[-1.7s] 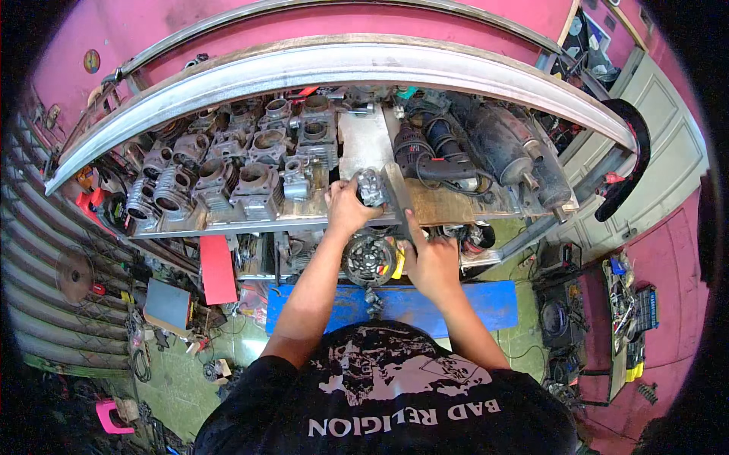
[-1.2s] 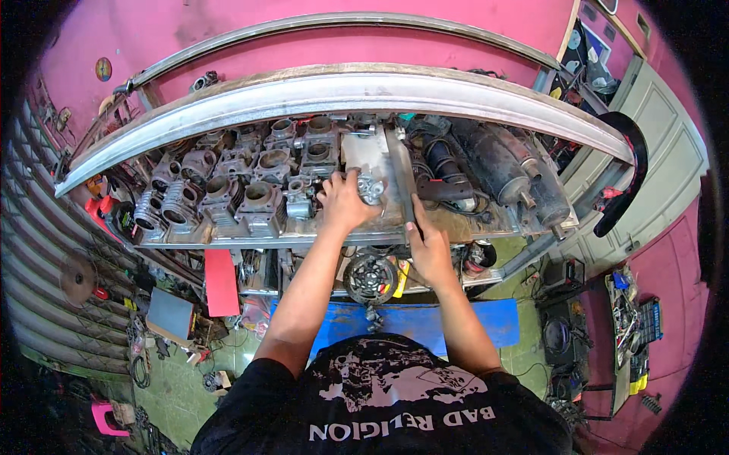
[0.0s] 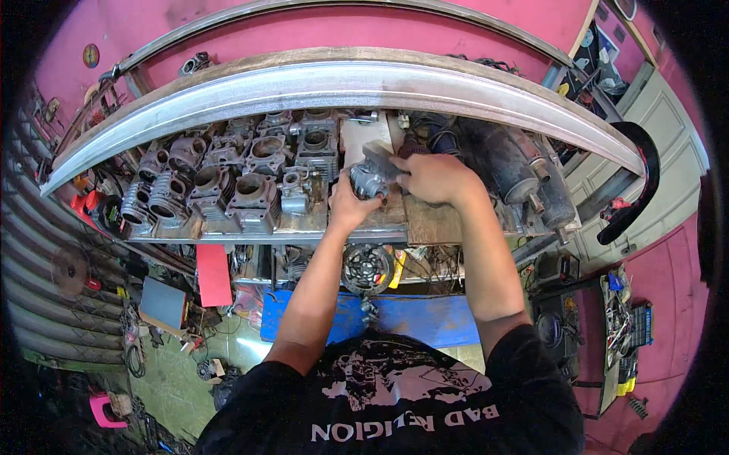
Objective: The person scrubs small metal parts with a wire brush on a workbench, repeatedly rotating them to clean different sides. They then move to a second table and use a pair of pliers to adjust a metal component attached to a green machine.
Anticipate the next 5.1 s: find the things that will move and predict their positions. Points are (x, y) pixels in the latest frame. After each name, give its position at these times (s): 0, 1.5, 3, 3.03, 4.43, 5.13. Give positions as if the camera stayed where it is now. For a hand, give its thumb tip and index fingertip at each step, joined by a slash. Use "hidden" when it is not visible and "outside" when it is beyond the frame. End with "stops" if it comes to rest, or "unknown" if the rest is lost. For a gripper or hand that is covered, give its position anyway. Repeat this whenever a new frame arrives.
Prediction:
long-handled wire brush: (387, 166) (386, 180) (371, 166) (370, 167) (403, 233) (460, 183)
left hand: (380, 199)/(350, 171) (382, 196)/(356, 170) (389, 209)/(362, 183) (387, 209)/(361, 183) (374, 191)/(355, 187) (366, 190)/(351, 187)
right hand: (398, 181)/(392, 160) (392, 200)/(389, 172) (381, 195)/(379, 171) (382, 195)/(380, 170) (387, 274)/(405, 246) (457, 223)/(471, 195)

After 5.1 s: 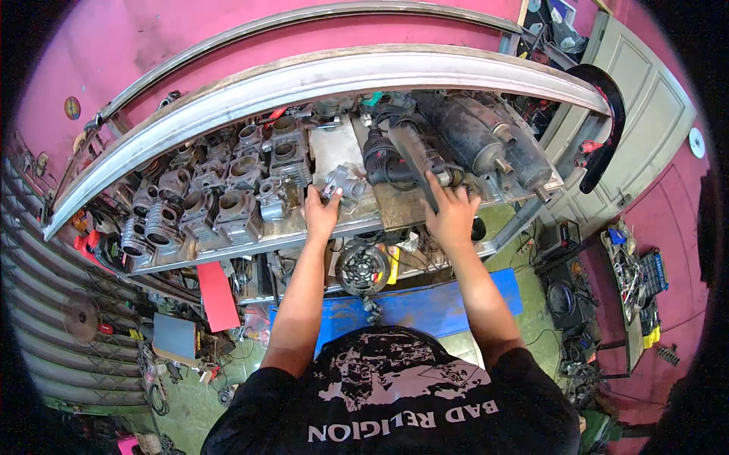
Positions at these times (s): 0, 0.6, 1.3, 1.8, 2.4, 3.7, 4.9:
long-handled wire brush: (419, 163) (408, 143) (414, 154) stops
silver carburetor body: (345, 183) (346, 184) (339, 182) (337, 184) (330, 177) (333, 193) hidden
left hand: (338, 191)/(325, 191) (341, 194)/(326, 191) (337, 180)/(324, 174) (336, 167)/(319, 157) (337, 205)/(331, 199) (331, 210)/(318, 196) (306, 144)/(300, 137)
right hand: (427, 201)/(431, 171) (426, 165)/(419, 149) (347, 210)/(340, 172) (355, 194)/(351, 175) (343, 197)/(349, 177) (347, 200)/(340, 183) (330, 145)/(332, 143)

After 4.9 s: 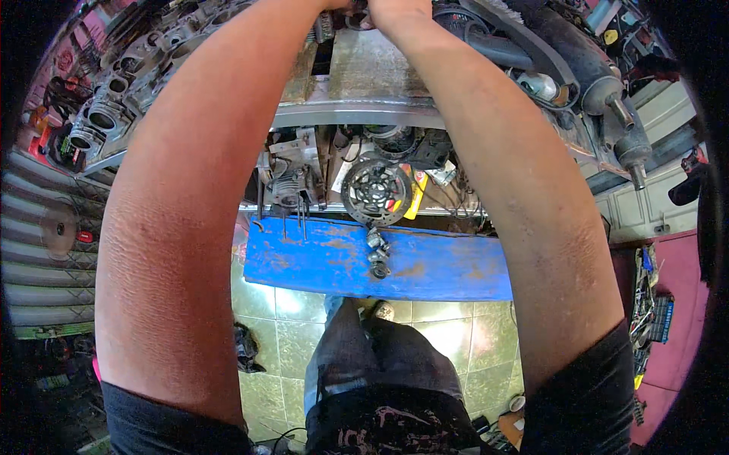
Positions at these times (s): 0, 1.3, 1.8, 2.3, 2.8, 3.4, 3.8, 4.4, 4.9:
throttle body with black sensor: (377, 245) (377, 245) (377, 245) (377, 245) (377, 245) (377, 245) (378, 240) (381, 234) (402, 248)
left hand: outside outside outside outside (386, 281)/(382, 258) (370, 300)/(363, 291) (373, 248)/(359, 242) (375, 231)/(373, 237) (377, 273)/(365, 249)
right hand: (378, 3)/(381, 4) outside outside outside (558, 142)/(570, 122) (388, 301)/(396, 286) (381, 243)/(390, 238) (384, 241)/(386, 234) (404, 275)/(422, 246)

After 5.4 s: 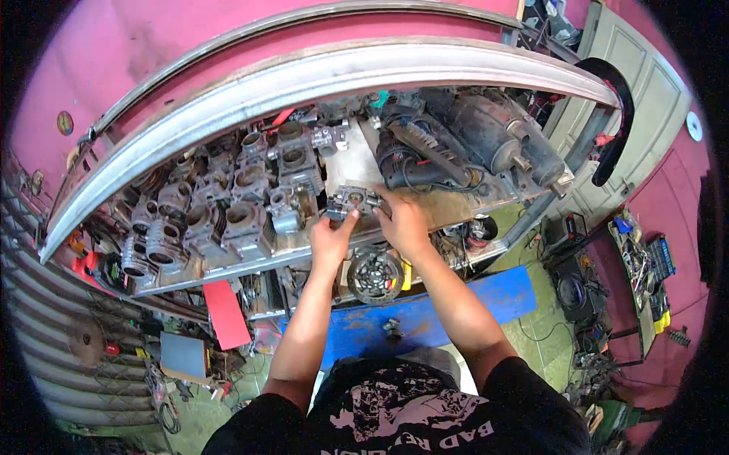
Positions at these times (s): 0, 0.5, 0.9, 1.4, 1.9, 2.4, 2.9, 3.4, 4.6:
long-handled wire brush: (429, 150) (424, 147) (423, 148) (364, 207) (349, 174) (357, 169) (348, 178) (366, 160) (359, 209)
throttle body with black sensor: (354, 204) (349, 197) (351, 197) (336, 203) (336, 200) (338, 201) (338, 199) (343, 193) (332, 202)
left hand: (356, 214)/(347, 219) (352, 212)/(324, 205) (349, 218)/(323, 204) (353, 215)/(330, 194) (358, 211)/(338, 197) (359, 207)/(337, 198) (359, 208)/(341, 198) (357, 206)/(340, 194) (347, 207)/(335, 193)
right hand: (379, 211)/(382, 193) (414, 179)/(423, 155) (443, 171)/(441, 149) (383, 241)/(385, 205) (365, 210)/(365, 180) (378, 206)/(379, 179) (371, 200)/(364, 176) (377, 210)/(383, 180) (375, 232)/(376, 199)

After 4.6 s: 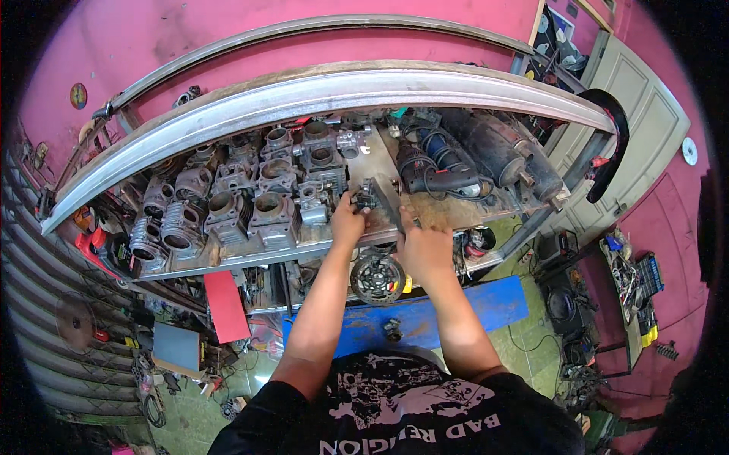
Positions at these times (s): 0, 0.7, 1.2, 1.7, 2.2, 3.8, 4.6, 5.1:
long-handled wire brush: (387, 207) (399, 170) (407, 196) (432, 209) (398, 217) (387, 221) (400, 204) (396, 211)
throttle body with black sensor: (364, 198) (372, 191) (368, 191) (380, 202) (365, 205) (376, 197) (370, 196) (371, 194)
left hand: (370, 206)/(359, 192) (373, 204)/(362, 191) (376, 211)/(356, 190) (364, 193)/(360, 200) (351, 196)/(349, 217) (349, 197)/(355, 209) (355, 193)/(355, 211) (357, 192)/(358, 210)
right hand: (399, 230)/(403, 200) (408, 215)/(413, 187) (413, 229)/(417, 200) (441, 245)/(445, 216) (404, 253)/(410, 222) (412, 261)/(409, 235) (390, 233)/(404, 205) (384, 240)/(404, 211)

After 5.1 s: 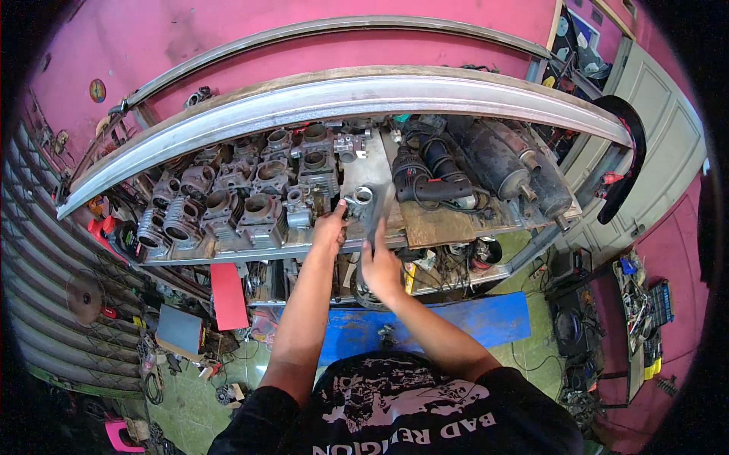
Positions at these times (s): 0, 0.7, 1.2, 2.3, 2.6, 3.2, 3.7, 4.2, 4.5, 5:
long-handled wire brush: (378, 220) (370, 247) (372, 187) (406, 205) (404, 241) (413, 226) (392, 228) (392, 220) (385, 194) (384, 198)
throttle body with black sensor: (359, 200) (360, 199) (367, 212) (374, 209) (374, 207) (371, 205) stops
left hand: (345, 198)/(346, 215) (345, 200)/(343, 216) (353, 212)/(353, 208) (358, 193)/(360, 206) (358, 190)/(357, 208) (363, 206)/(354, 191) (361, 207)/(358, 201) (364, 206)/(359, 201) (366, 205)/(361, 192) (365, 205)/(361, 191)
right hand: (364, 247)/(387, 219) (373, 275)/(387, 244) (397, 221)/(384, 190) (412, 247)/(412, 210) (413, 281)/(412, 249) (424, 266)/(428, 232) (414, 255)/(406, 223) (407, 245)/(404, 210) (392, 219)/(395, 192) (390, 229)/(394, 199)

